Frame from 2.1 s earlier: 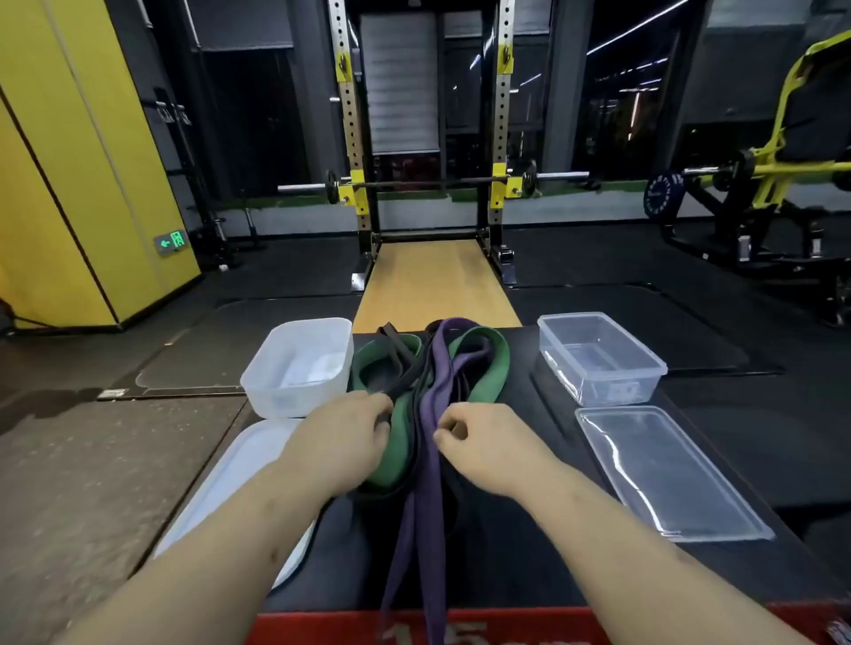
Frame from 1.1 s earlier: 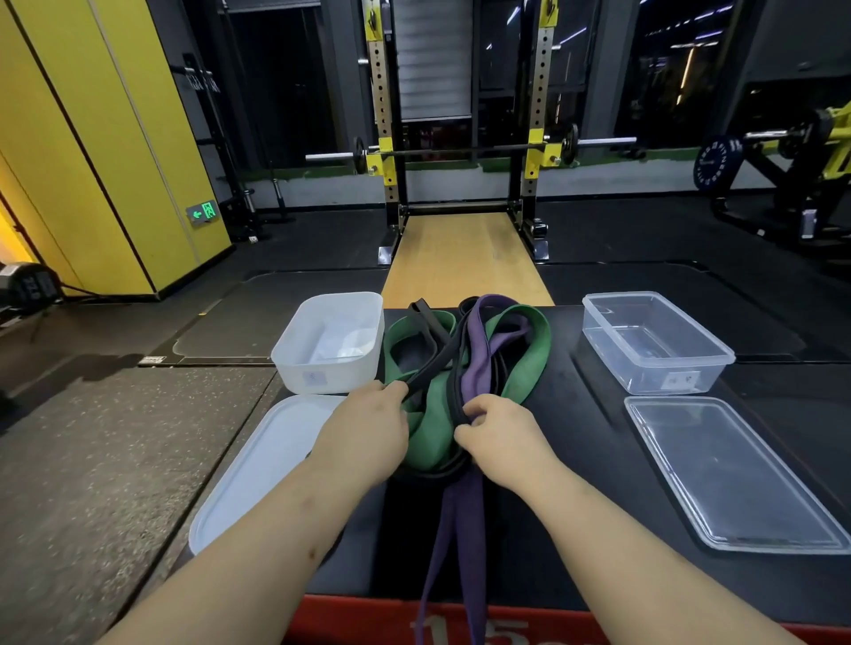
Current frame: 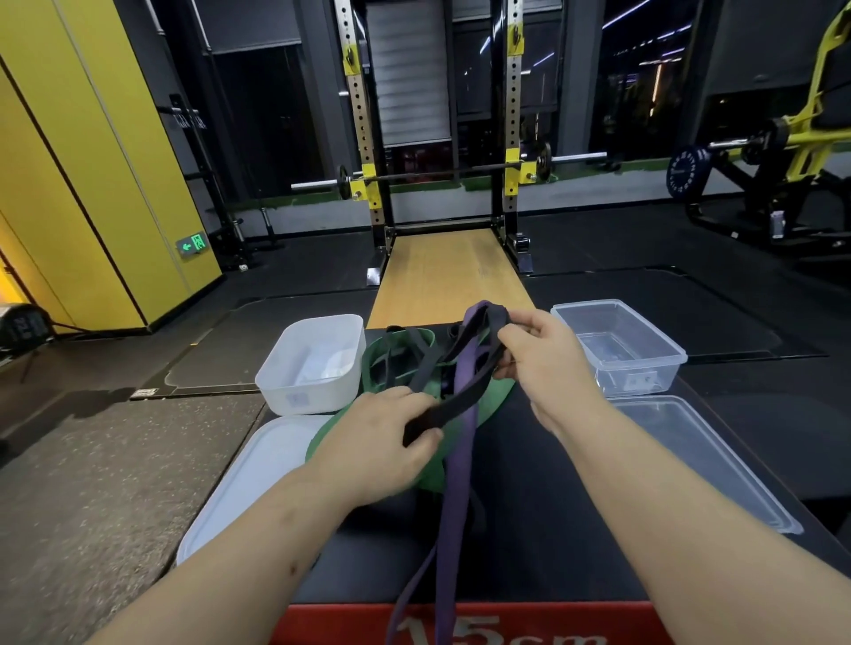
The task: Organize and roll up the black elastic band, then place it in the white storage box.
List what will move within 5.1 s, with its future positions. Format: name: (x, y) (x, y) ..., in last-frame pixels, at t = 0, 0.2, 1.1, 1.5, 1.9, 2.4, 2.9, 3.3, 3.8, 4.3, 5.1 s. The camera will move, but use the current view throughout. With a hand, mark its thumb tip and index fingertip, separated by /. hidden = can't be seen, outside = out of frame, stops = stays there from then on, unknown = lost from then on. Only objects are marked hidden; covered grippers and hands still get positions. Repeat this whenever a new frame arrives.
black elastic band: (468, 386) (464, 381) (427, 309) (448, 302) (472, 361) (493, 352) (511, 302) (504, 309) (521, 319) (524, 326) (541, 329)
green elastic band: (432, 446) (408, 397) stops
left hand: (441, 427)/(442, 418) (447, 421)/(439, 422) (435, 298)/(442, 300) (460, 282)/(465, 282) (482, 356)/(499, 356) (496, 376)/(512, 383) (480, 393)/(491, 390) (479, 404)/(491, 407) (511, 356)/(525, 359) (525, 268)/(537, 269) (545, 345)/(546, 329)
right hand: (505, 334)/(497, 319) (493, 325)/(486, 315) (433, 407)/(432, 380) (440, 373)/(427, 345) (502, 334)/(466, 362) (500, 317)/(482, 314) (539, 234)/(527, 218) (525, 228)/(512, 221) (538, 239)/(503, 281) (538, 344)/(508, 338) (544, 255)/(529, 260)

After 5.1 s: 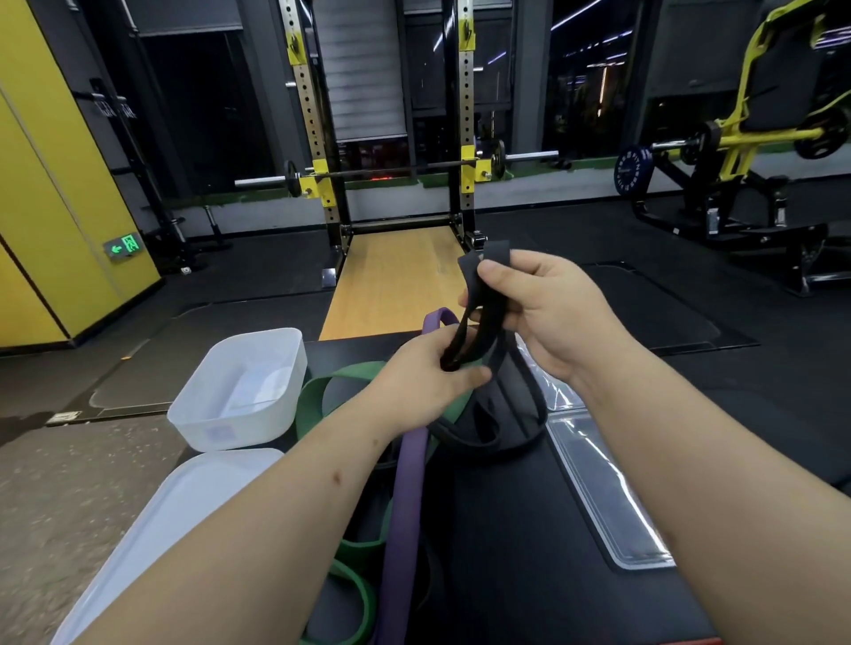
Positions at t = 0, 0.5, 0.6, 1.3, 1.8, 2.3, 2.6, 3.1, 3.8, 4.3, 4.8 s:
black elastic band: (487, 348) (465, 377) (467, 381) (500, 398) (501, 361) (496, 368) (464, 444) (452, 420) (439, 383) (439, 360) (458, 406)
left hand: (491, 368)/(492, 349) (459, 300)/(472, 322) (467, 317)/(475, 334) (465, 353)/(470, 347) (473, 351)/(488, 368) (507, 379)/(515, 391) (473, 370)/(483, 376) (467, 405)/(478, 406) (437, 396)/(445, 403) (449, 404)/(449, 397) (446, 421)/(451, 419)
right hand: (485, 268)/(469, 273) (507, 347)/(478, 341) (501, 361)/(490, 326) (501, 417)/(486, 430) (505, 269)/(482, 274) (506, 260)/(471, 304) (505, 334)/(471, 389) (451, 342)/(434, 374) (440, 278)/(433, 277) (451, 198)/(439, 182) (460, 328)/(468, 345)

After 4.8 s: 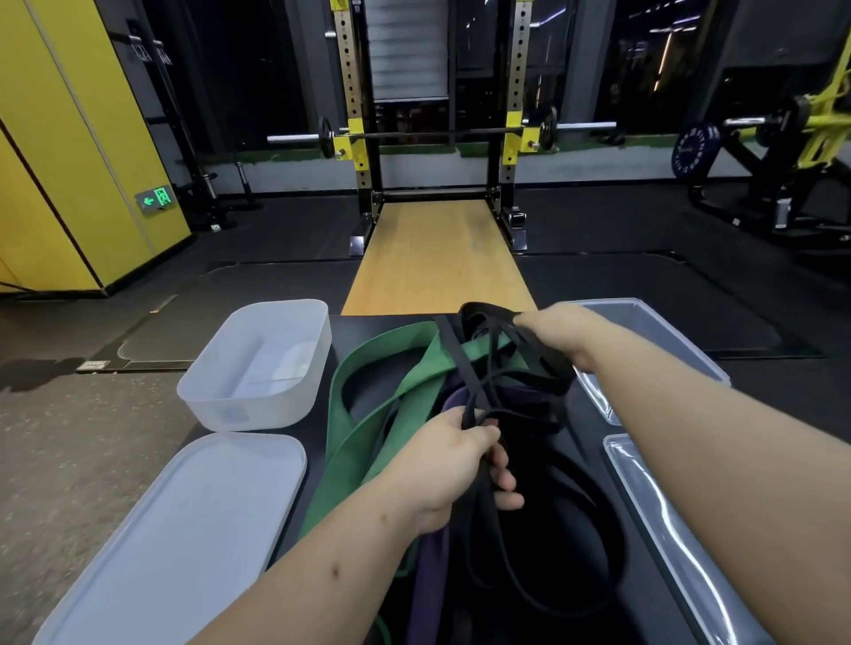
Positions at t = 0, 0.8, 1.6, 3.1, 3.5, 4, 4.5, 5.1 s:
black elastic band: (505, 412) (498, 434) (581, 456) (546, 470) (523, 450) (516, 439) (593, 503) (593, 503)
green elastic band: (386, 412) (386, 412) (386, 412) (383, 451) (375, 445) (369, 457) (481, 466) (502, 501)
left hand: (494, 433)/(500, 432) (495, 458)/(485, 441) (546, 531)/(562, 487) (394, 472)/(362, 424) (391, 495)/(339, 454) (368, 450)/(359, 425) (547, 572)/(520, 470) (488, 480)/(500, 465)
right hand: (512, 319)/(519, 339) (522, 481)/(515, 502) (693, 428)/(634, 438) (575, 461)/(637, 537) (542, 468)/(565, 510) (528, 469)/(531, 485) (532, 443)/(479, 453) (541, 462)/(518, 453)

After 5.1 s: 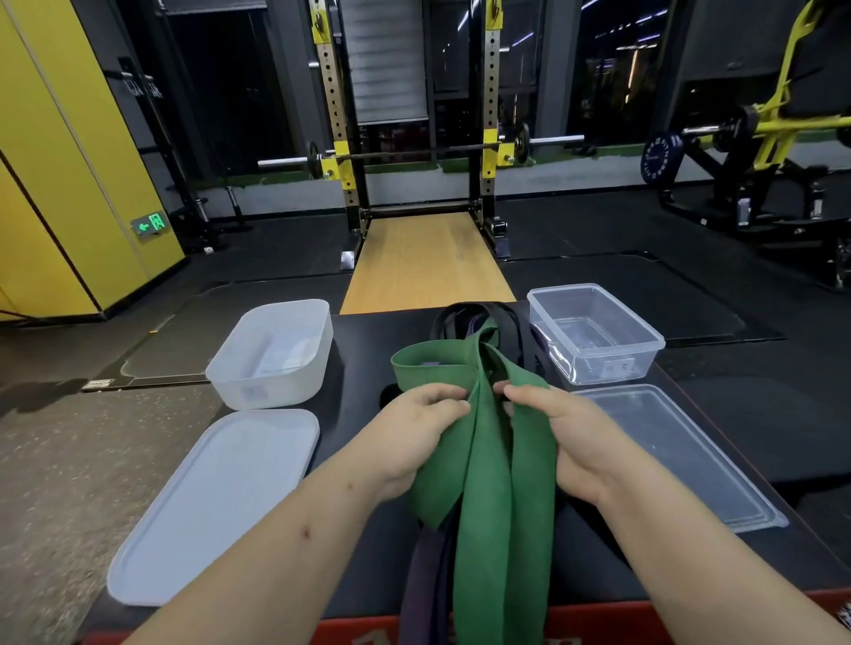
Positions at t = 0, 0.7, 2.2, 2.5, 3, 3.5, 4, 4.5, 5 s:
green elastic band: (485, 452) (523, 378) (442, 422) (436, 435) (438, 437) (434, 481) (432, 462) (405, 449) (364, 425)
left hand: (466, 409)/(476, 401) (413, 415)/(453, 393) (386, 493)/(414, 464) (378, 571)/(404, 566) (382, 578)/(414, 580) (396, 608)/(400, 596) (375, 464)/(387, 484) (388, 395)/(404, 418) (366, 392)/(364, 366)
right hand: (505, 393)/(488, 388) (578, 367)/(577, 382) (447, 421)/(441, 473) (446, 440)/(440, 492) (415, 469)/(429, 521) (417, 506)/(413, 515) (408, 510)/(408, 465) (402, 513)/(388, 460) (408, 339)/(399, 354)

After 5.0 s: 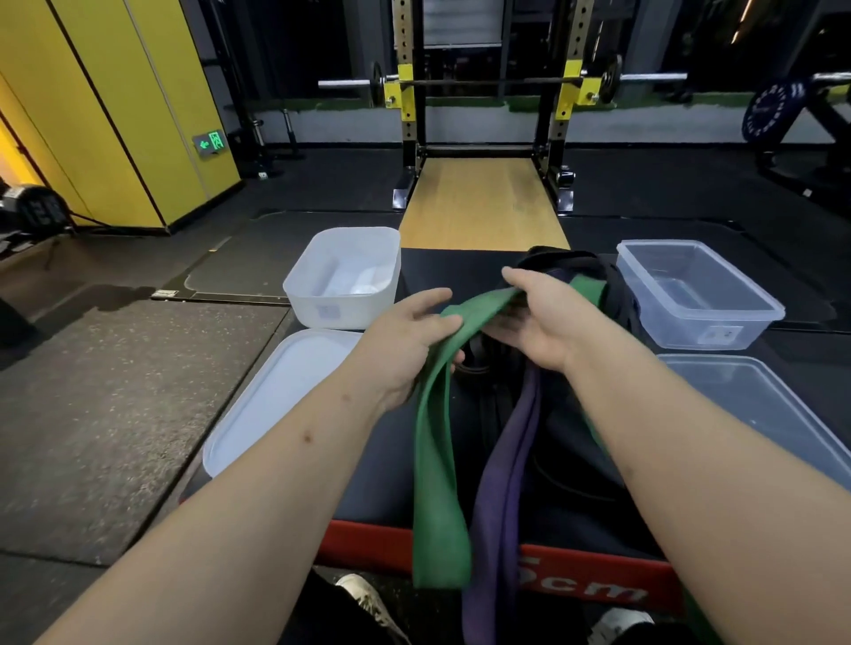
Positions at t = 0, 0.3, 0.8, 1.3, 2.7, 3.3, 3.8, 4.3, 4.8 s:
green elastic band: (452, 352) (462, 325) (471, 351) (461, 371) (446, 304) (442, 323) (440, 328) (449, 337) (449, 337)
left hand: (456, 320)/(453, 294) (452, 301)/(465, 287) (442, 294)/(455, 295) (457, 328)/(467, 319) (453, 319)/(463, 307) (440, 335)/(450, 331) (443, 340)/(459, 337) (446, 302)/(464, 317) (417, 285)/(454, 305)
right hand: (502, 271)/(487, 287) (466, 218)/(443, 214) (465, 278)/(443, 274) (463, 305)/(442, 336) (464, 234)/(458, 243) (494, 272)/(513, 276) (474, 238)/(480, 202) (455, 334)/(450, 350) (456, 308)/(435, 310)

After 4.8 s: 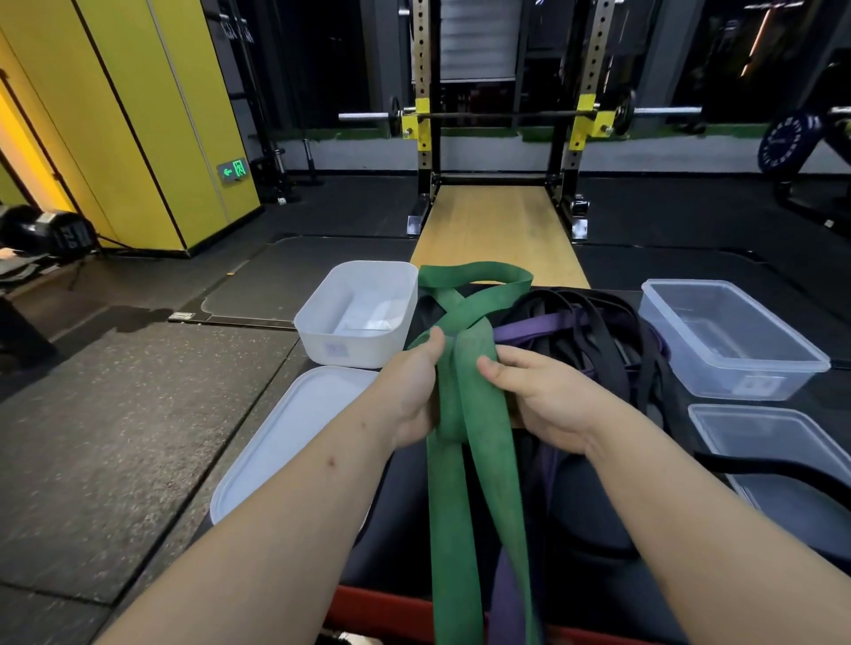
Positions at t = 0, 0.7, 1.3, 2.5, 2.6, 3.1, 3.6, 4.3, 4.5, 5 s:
green elastic band: (472, 386) (441, 332) (422, 372) (475, 365) (475, 367) (467, 371) (467, 372) (468, 372) (470, 362) (470, 362)
left hand: (439, 329)/(477, 350) (460, 356)/(461, 348) (465, 438)/(449, 433) (464, 466)/(479, 462) (462, 467)/(479, 461) (433, 465)/(460, 447) (437, 464)/(441, 419) (470, 404)/(463, 373) stops
right hand: (481, 358)/(458, 357) (462, 221)/(442, 202) (465, 349)/(465, 360) (482, 377)/(479, 333) (483, 372)/(486, 327) (480, 362)/(478, 322) (502, 345)/(501, 340) (492, 316)/(512, 319) (485, 290)/(500, 291) (488, 303)/(486, 315)

